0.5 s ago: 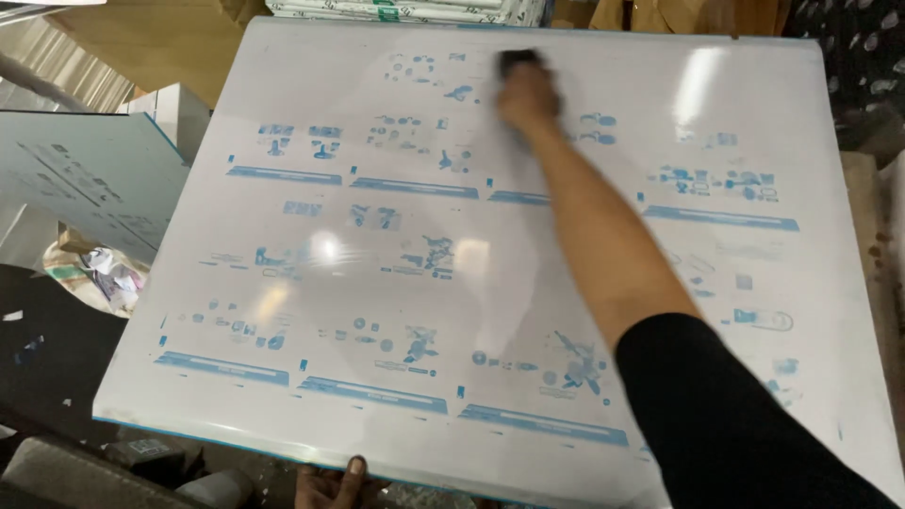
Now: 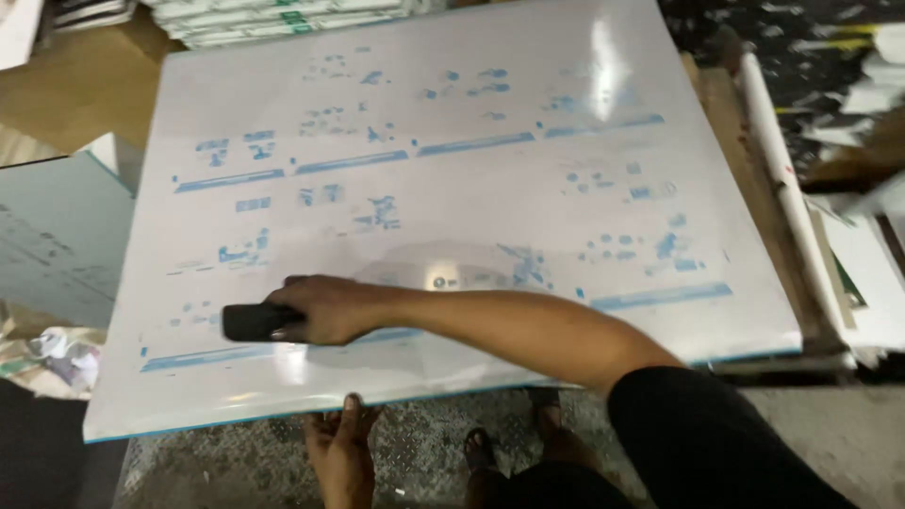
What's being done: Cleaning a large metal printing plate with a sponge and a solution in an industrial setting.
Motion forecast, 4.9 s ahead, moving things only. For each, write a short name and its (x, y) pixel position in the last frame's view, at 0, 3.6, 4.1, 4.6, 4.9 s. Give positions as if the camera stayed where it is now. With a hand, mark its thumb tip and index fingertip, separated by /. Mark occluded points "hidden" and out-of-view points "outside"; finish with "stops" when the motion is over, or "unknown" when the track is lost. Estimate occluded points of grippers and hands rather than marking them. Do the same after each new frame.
large metal printing plate with blue print: (417, 219) hidden outside outside outside
right hand: (279, 336)/(274, 311) outside outside outside outside

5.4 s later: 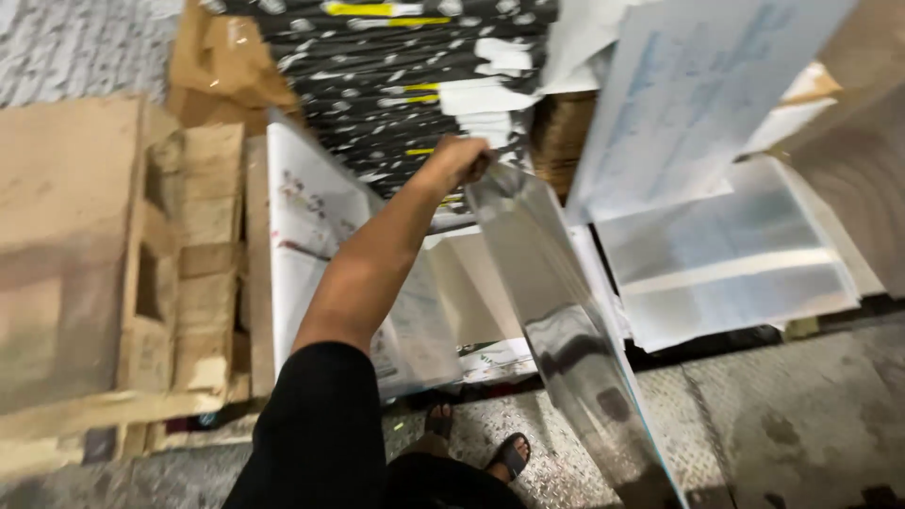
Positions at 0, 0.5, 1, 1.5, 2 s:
large metal printing plate with blue print: (566, 332) (485, 321) (392, 292) (382, 309) (364, 316)
left hand: (487, 148)/(481, 157) (430, 186)/(432, 186) (341, 232)/(342, 218) (311, 259)/(310, 245) (295, 267)/(288, 278)

